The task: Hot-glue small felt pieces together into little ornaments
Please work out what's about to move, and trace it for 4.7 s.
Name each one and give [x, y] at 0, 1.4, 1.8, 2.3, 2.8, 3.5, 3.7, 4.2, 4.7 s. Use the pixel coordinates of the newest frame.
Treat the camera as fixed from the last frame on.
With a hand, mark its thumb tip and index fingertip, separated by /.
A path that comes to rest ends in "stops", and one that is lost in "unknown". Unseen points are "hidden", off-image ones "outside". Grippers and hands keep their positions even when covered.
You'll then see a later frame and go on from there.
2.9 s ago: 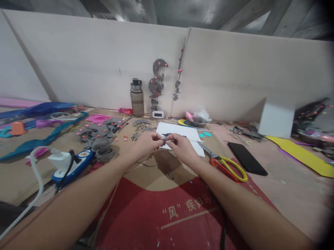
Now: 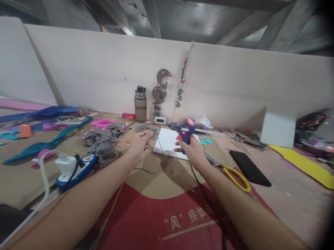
small grey felt ornament with string: [155, 132] [154, 133] [163, 137] [167, 140] [168, 142] stops
blue hot glue gun: [183, 131] [181, 132] [178, 141] stops
left hand: [156, 133]/[152, 133] [155, 133]/[152, 133] [163, 138]/[161, 139] [166, 142]/[164, 141] [170, 143]/[168, 143] [171, 143]/[168, 143] [171, 143]/[168, 143] [170, 143]/[167, 144] [169, 146]/[168, 146]
right hand: [179, 142]/[179, 137] [176, 143]/[178, 140] [179, 147]/[184, 149] [168, 145]/[172, 142] [173, 143]/[172, 144] [174, 142]/[172, 144] [173, 143]/[173, 144] stops

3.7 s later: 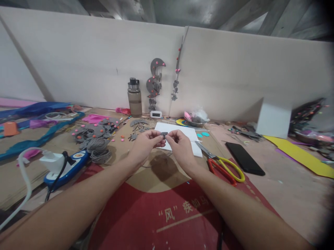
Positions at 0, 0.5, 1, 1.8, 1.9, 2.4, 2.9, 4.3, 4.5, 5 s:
small grey felt ornament with string: [164, 135] [163, 136] [164, 137] [164, 142] [162, 139] [165, 139] [163, 140] [164, 142] [162, 138] [160, 135]
left hand: [165, 137]/[163, 136] [164, 137]/[162, 137] [163, 140]/[162, 139] [161, 144]/[162, 145] [159, 142]/[160, 144] [165, 140]/[165, 144] [163, 143]/[163, 145] [165, 142]/[164, 144] [164, 141]/[163, 143] [158, 134]/[157, 138]
right hand: [168, 136]/[168, 138] [166, 138]/[166, 139] [166, 138]/[167, 137] [166, 142]/[164, 143] [165, 141]/[163, 141] [168, 137]/[168, 142] [165, 140]/[165, 143] [167, 142]/[166, 143] [166, 142]/[165, 143] [165, 140]/[162, 142]

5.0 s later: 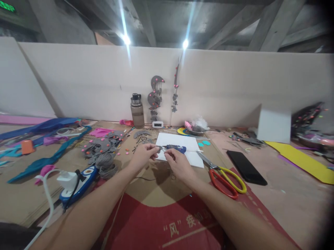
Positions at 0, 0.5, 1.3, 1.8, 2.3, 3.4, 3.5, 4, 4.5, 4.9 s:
small grey felt ornament with string: [162, 149] [166, 152] [158, 143] [153, 139] [151, 139] stops
blue hot glue gun: [176, 148] [176, 148] [176, 148] [176, 148] [174, 146] [167, 144] [167, 144] [166, 144] [166, 144] [172, 138]
left hand: [160, 148]/[159, 151] [166, 151]/[167, 153] [158, 145]/[158, 145] [153, 139]/[151, 142] [151, 138]/[150, 140] [151, 138]/[151, 142] [151, 139]/[151, 142] [152, 139]/[152, 142] [151, 139]/[151, 142] [149, 139]/[149, 142]
right hand: [167, 154]/[164, 156] [170, 151]/[169, 156] [160, 161]/[157, 163] [160, 162]/[162, 165] [180, 154]/[180, 153] [166, 153]/[165, 151] [167, 153]/[166, 151] [167, 154]/[165, 150] [167, 154]/[165, 152] [171, 149]/[171, 147]

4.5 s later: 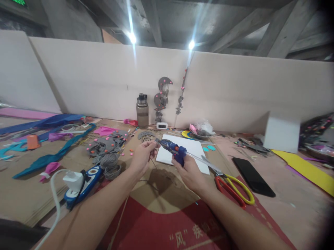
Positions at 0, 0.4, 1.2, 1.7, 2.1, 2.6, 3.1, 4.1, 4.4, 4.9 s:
small grey felt ornament with string: [158, 142] [155, 142] [167, 148] [169, 149] [171, 150] [170, 152] [170, 152] [170, 154] [162, 150] [150, 145]
blue hot glue gun: [174, 149] [180, 143] [184, 152] [184, 152] [184, 152] [184, 152] [184, 152] [184, 152] [184, 152] [185, 157]
left hand: [159, 142]/[157, 145] [156, 142]/[155, 144] [167, 150]/[165, 149] [168, 152]/[167, 151] [170, 153]/[169, 151] [169, 153]/[169, 153] [169, 154]/[169, 157] [168, 154]/[168, 157] [161, 150]/[161, 152] [150, 145]/[150, 146]
right hand: [174, 159]/[171, 156] [178, 154]/[178, 152] [172, 154]/[177, 151] [174, 153]/[173, 155] [174, 152]/[173, 157] [172, 155]/[172, 159] [172, 155]/[174, 159] [173, 158]/[171, 158] [173, 159]/[170, 162] [182, 156]/[177, 155]

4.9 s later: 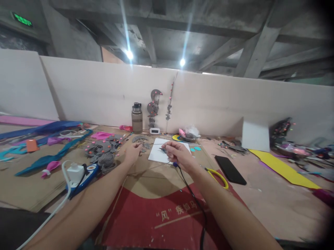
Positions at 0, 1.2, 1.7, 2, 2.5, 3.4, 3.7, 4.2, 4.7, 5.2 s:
small grey felt ornament with string: [143, 146] [142, 140] [145, 143] [145, 142] [145, 141] [150, 143] [151, 145] stops
scissors with red and yellow handles: [209, 172] [209, 172] [205, 173] [205, 172] [194, 155] [174, 153] stops
left hand: [143, 145]/[143, 147] [141, 140]/[142, 142] [145, 143]/[146, 144] [145, 142]/[145, 143] [145, 141]/[145, 142] [150, 143]/[148, 146] [151, 145]/[148, 149] stops
right hand: [166, 147]/[163, 148] [170, 149]/[168, 150] [203, 167]/[204, 168] [207, 176]/[205, 170] [183, 157]/[184, 151] [175, 157]/[172, 149] stops

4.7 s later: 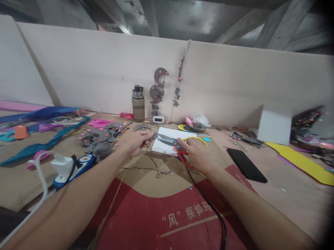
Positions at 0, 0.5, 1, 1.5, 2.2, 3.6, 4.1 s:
blue hot glue gun: [179, 149] [179, 149] [179, 149] [179, 149] [179, 149] [185, 141] [184, 132]
scissors with red and yellow handles: [181, 145] [180, 145] [179, 146] [179, 146] [179, 148] [167, 175] [167, 175]
right hand: [184, 150]/[178, 140] [183, 150]/[178, 140] [184, 150]/[177, 140] [186, 151]/[177, 141] [186, 151]/[177, 143] [191, 147]/[193, 144] [181, 148]/[180, 140]

